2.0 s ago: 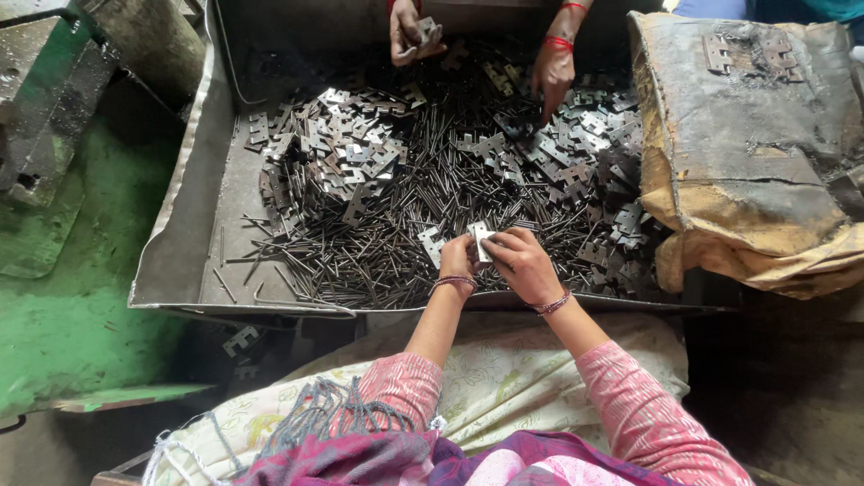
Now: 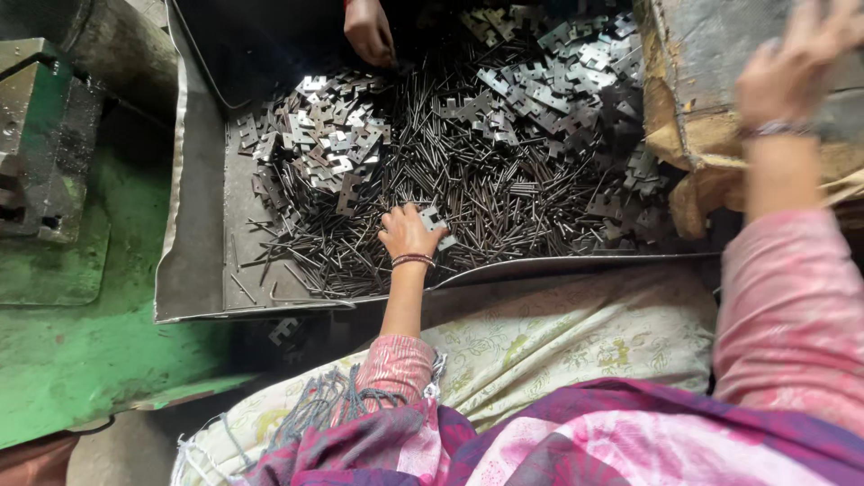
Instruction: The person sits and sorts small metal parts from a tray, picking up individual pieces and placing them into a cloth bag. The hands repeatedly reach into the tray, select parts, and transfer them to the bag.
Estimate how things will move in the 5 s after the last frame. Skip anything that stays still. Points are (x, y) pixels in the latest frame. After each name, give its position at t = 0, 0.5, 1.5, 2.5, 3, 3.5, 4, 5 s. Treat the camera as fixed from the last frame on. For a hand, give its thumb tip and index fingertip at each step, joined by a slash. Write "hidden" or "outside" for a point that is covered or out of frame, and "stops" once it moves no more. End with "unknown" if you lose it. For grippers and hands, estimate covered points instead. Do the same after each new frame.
silver notched hinge plate: (436, 227) (486, 193) (474, 210) (460, 224) (457, 220) (466, 222) (477, 219) (468, 207)
dark notched hinge plate: hidden hidden hidden hidden hidden hidden (539, 198) (475, 215)
left hand: (442, 230)/(414, 213) (480, 202)/(483, 192) (475, 203)/(481, 201) (459, 221)/(461, 210) (465, 218)/(463, 212) (467, 220)/(468, 210) (469, 212)/(476, 207) (477, 207)/(484, 202)
right hand: (750, 58)/(769, 13) (574, 217)/(570, 197) (497, 231)/(503, 231) (628, 157)/(637, 147) (605, 181)/(606, 171) (605, 200)/(610, 182) (547, 207)/(539, 182) (474, 243)/(473, 204)

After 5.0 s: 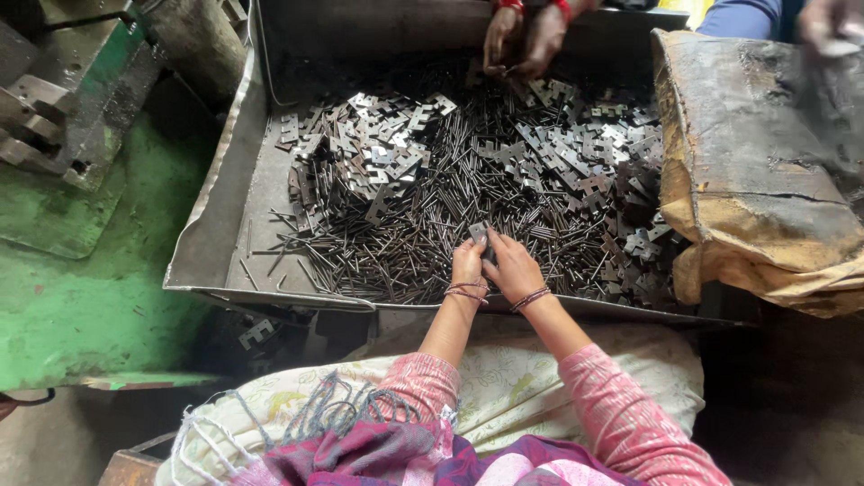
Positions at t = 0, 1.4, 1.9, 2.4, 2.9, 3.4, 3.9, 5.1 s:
bent wire rake tool: (324, 297) hidden (389, 305) (533, 302) (608, 232) (637, 203) (639, 181) (651, 231)
left hand: (483, 239)/(490, 236) (352, 302)/(365, 290) (380, 291)/(392, 284) (585, 428)/(615, 391) (509, 305)/(515, 272) (500, 295)/(491, 283) stops

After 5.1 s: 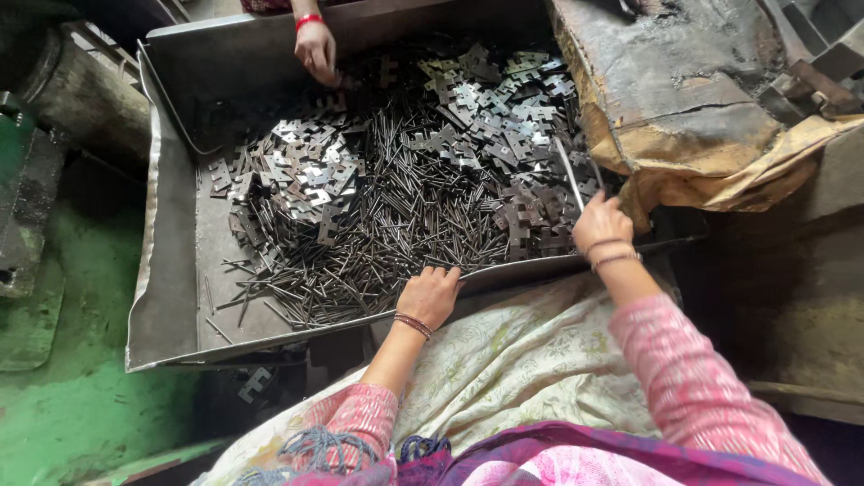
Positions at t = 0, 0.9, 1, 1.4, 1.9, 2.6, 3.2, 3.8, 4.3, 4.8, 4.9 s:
bent wire rake tool: (581, 175) (568, 208) (558, 210) (533, 187) (304, 259) (124, 349) (134, 344) (127, 359) stops
left hand: (462, 284)/(451, 279) (466, 283)/(454, 277) (466, 283)/(455, 277) (464, 277)/(451, 267) (289, 251)/(278, 239) (97, 366)/(100, 353) (88, 315)/(86, 315) (310, 236)/(314, 232) (405, 240)/(404, 237) (405, 236)/(403, 239) (400, 238)/(398, 239)
right hand: (591, 214)/(606, 192) (579, 245)/(582, 245) (577, 250)/(581, 246) (558, 248)/(563, 205) (388, 309)/(367, 255) (463, 293)/(446, 253) (489, 265)/(474, 243) (468, 253)/(465, 247) (467, 250)/(467, 245) stops

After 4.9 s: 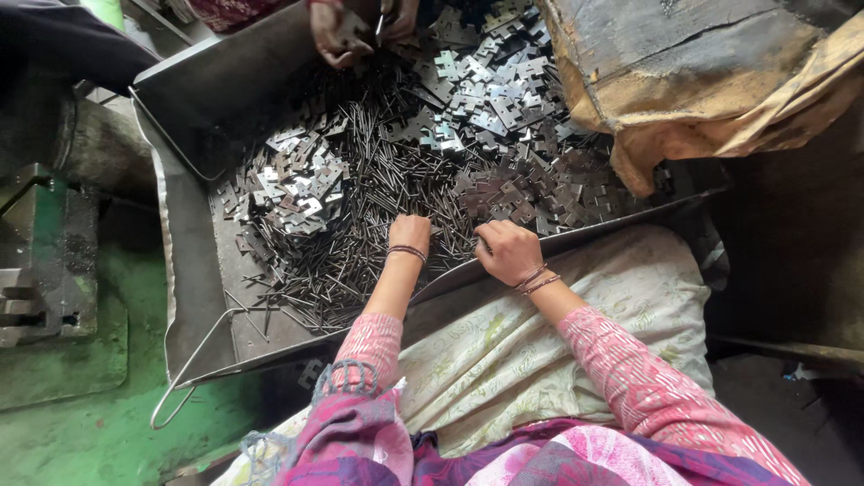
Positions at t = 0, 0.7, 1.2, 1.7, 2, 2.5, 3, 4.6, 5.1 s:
silver notched hinge plate: hidden hidden hidden (382, 219) (402, 250) (423, 252) (431, 252) hidden hidden
dark notched hinge plate: hidden hidden hidden (510, 220) (457, 230) (432, 230) (416, 250) hidden hidden
left hand: (418, 229)/(417, 231) (397, 217)/(399, 216) (407, 226)/(404, 228) (396, 226)/(391, 221) (417, 247)/(406, 238) (419, 244)/(420, 239) (409, 240)/(422, 240) (344, 243)/(340, 236) (310, 214)/(306, 210)
right hand: (481, 241)/(480, 233) (497, 216)/(497, 204) (503, 211)/(505, 195) (508, 208)/(511, 196) (459, 233)/(455, 219) (441, 233)/(432, 227) (426, 246)/(415, 246) unknown

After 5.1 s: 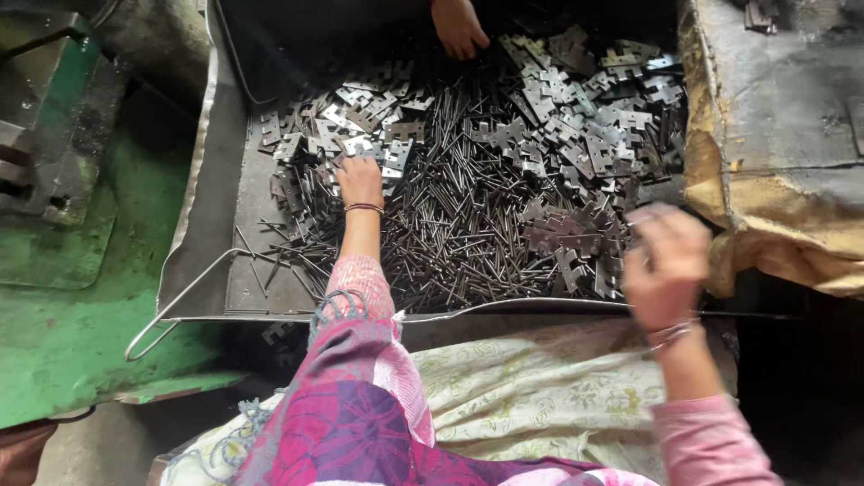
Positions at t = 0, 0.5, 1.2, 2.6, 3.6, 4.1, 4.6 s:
silver notched hinge plate: hidden (437, 201) (463, 216) (448, 209) (481, 265) (467, 251) (486, 259)
dark notched hinge plate: hidden hidden hidden (579, 249) (516, 255) (471, 267) (497, 262)
left hand: (369, 170)/(367, 164) (431, 212)/(435, 199) (448, 220)/(448, 216) (448, 217)/(445, 214) (473, 243)/(479, 237) (460, 228)/(478, 239) (472, 240)/(487, 236)
right hand: (645, 249)/(638, 222) (578, 268)/(574, 245) (581, 270)/(581, 245) (583, 259)/(589, 239) (519, 238)/(514, 222) (484, 280)/(485, 279) (506, 248)/(495, 233)

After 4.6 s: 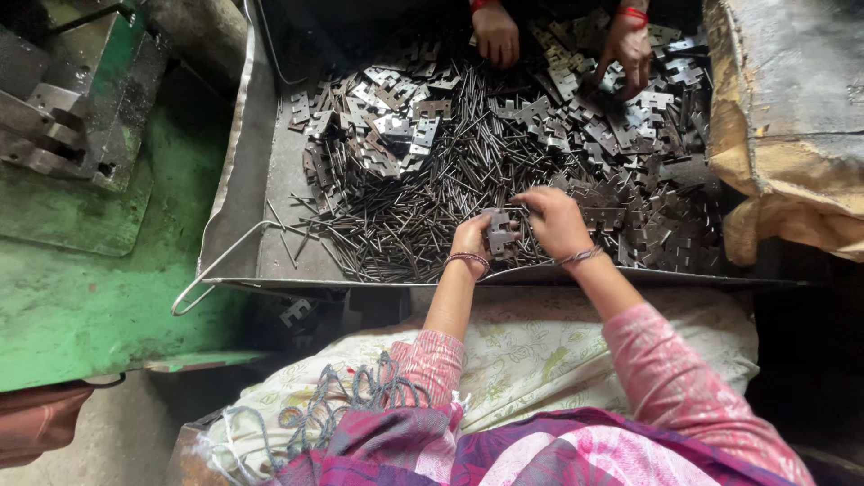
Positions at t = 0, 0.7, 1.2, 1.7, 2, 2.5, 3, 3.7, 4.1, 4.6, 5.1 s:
silver notched hinge plate: (498, 235) (551, 201) hidden hidden hidden hidden hidden hidden hidden hidden hidden
dark notched hinge plate: (510, 232) (561, 205) hidden hidden hidden hidden hidden hidden hidden hidden hidden
silver notched hinge plate: hidden hidden hidden hidden (396, 150) (439, 164) (480, 178) (476, 216) stops
dark notched hinge plate: hidden hidden hidden hidden hidden hidden hidden (565, 183) (520, 202) (516, 207) (508, 209)
left hand: (485, 216)/(499, 214) (489, 211)/(499, 207) (422, 150)/(419, 140) (421, 154)/(417, 145) (416, 181)/(424, 181) (478, 209)/(480, 199) (473, 195)/(478, 180) (483, 210)/(474, 197) (489, 212)/(478, 194) (487, 202)/(477, 190) (487, 205)/(473, 189)
right hand: (522, 213)/(511, 199) (564, 220)/(559, 194) unknown

